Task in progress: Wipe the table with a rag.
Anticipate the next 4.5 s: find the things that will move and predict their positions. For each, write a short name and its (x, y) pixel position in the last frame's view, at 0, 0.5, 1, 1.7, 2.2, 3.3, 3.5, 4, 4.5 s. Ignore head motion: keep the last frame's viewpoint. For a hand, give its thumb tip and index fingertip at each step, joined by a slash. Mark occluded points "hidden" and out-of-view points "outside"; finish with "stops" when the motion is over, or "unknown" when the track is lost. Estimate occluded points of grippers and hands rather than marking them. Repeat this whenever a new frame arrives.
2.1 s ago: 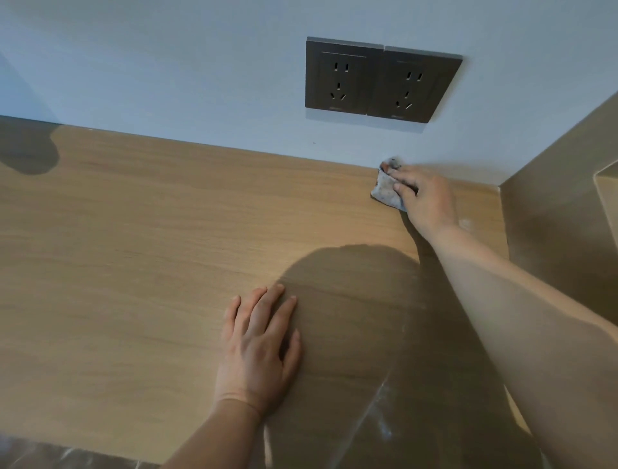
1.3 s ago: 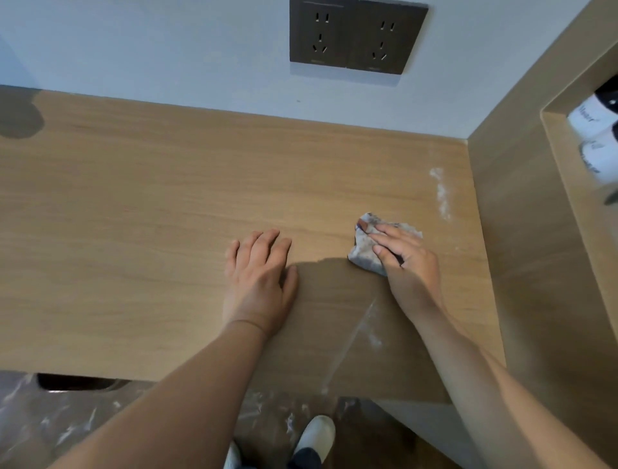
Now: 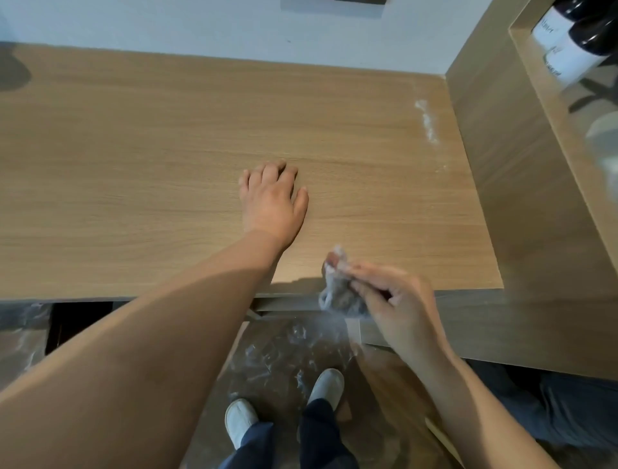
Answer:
gray cleaning rag: (340, 287) (289, 304) (336, 261) (400, 114) (397, 64) (397, 146) (398, 176) (399, 252) (403, 302)
left hand: (301, 186)/(292, 169) (248, 225)/(249, 210) (278, 225)/(273, 209) (340, 170)/(322, 149) (334, 173)/(317, 157) (333, 173)/(318, 157) (333, 174)/(317, 157) (335, 172)/(320, 152) (332, 200)/(326, 181)
right hand: (352, 285)/(341, 267) (300, 301)/(289, 282) (351, 263)/(343, 245) (411, 107)/(403, 92) (407, 55)/(398, 50) (405, 145)/(393, 136) (404, 176)/(393, 163) (407, 252)/(399, 237) (415, 295)/(400, 282)

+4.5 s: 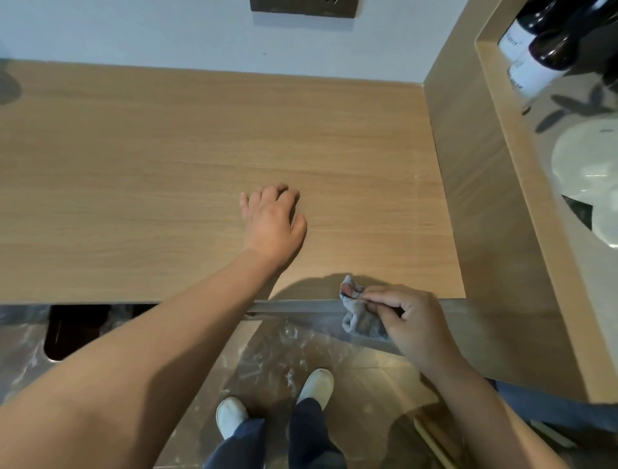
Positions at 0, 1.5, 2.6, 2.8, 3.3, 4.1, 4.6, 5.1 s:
gray cleaning rag: (360, 310) (388, 84) (401, 117) (405, 137) (414, 210) (407, 258) (297, 268) (110, 306)
left hand: (299, 210)/(295, 192) (313, 179)/(300, 164) (313, 179)/(300, 163) (313, 179)/(300, 164) (317, 189)/(306, 172) (280, 260)/(278, 244) (172, 308)/(178, 291) (44, 390)/(49, 362)
right hand: (373, 304)/(357, 292) (404, 79)/(403, 61) (395, 129)/(410, 109) (398, 151)/(413, 129) (408, 225)/(427, 200) (399, 259)/(420, 236) (285, 274)/(308, 242) (102, 312)/(100, 284)

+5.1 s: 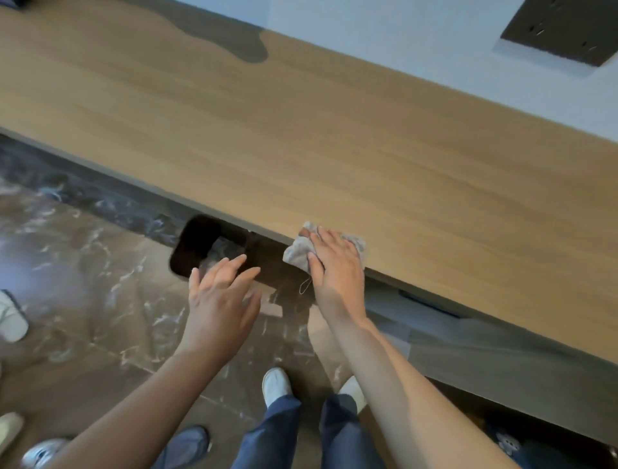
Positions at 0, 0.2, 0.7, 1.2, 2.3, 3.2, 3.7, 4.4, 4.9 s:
gray cleaning rag: (315, 249) (239, 265) (198, 211) hidden hidden hidden outside outside outside
left hand: (256, 294)/(257, 274) (207, 307)/(210, 293) (128, 279)/(123, 244) outside unknown
right hand: (311, 251)/(309, 228) (257, 258)/(245, 251) (229, 183)/(227, 201) outside unknown

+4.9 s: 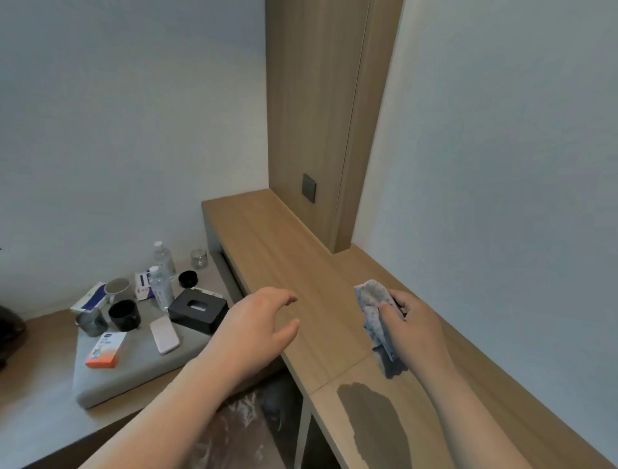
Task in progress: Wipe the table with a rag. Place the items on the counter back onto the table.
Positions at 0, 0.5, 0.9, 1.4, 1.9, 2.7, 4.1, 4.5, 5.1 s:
gray cleaning rag: (380, 322) (354, 252) (348, 245) (350, 247) (355, 253) (361, 257) stops
left hand: (302, 312)/(302, 285) (303, 228)/(305, 216) (296, 214)/(300, 208) (300, 218)/(304, 215) (305, 217)/(304, 222) (212, 214)/(216, 209) (144, 274)/(143, 274) (173, 293)/(167, 294) (185, 303)/(179, 298)
right hand: (386, 304)/(376, 315) (354, 240)/(361, 240) (351, 243)/(352, 238) (356, 244)/(354, 241) (359, 246)/(364, 243) (255, 213)/(258, 206) (193, 271)/(200, 269) (206, 298)/(219, 297) (203, 314)/(223, 314)

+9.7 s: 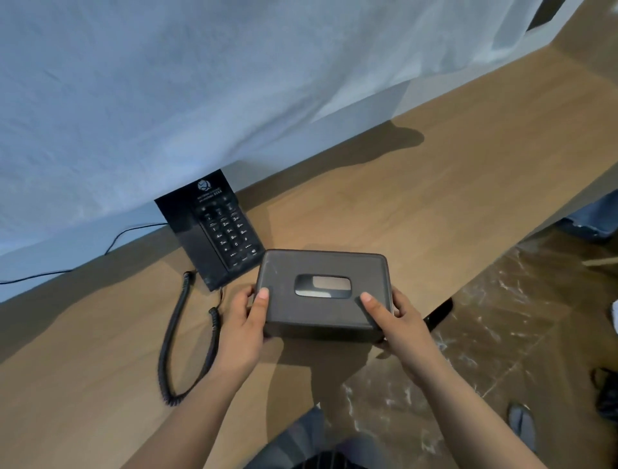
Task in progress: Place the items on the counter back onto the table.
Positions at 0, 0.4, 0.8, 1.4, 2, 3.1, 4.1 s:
black tissue box: (323, 291) (340, 244) (343, 223) (335, 217) (332, 209) (289, 164) (279, 210)
left hand: (263, 291)/(266, 288) (287, 260)/(275, 268) (301, 249)/(284, 260) (298, 256)/(293, 253) (328, 269)/(318, 255) (297, 230)/(278, 209) (181, 446)/(149, 425)
right hand: (365, 294)/(377, 279) (368, 245)/(377, 243) (362, 222)/(368, 223) (361, 219)/(362, 218) (362, 245)/(355, 242) (322, 213)/(309, 193) (211, 381)/(190, 369)

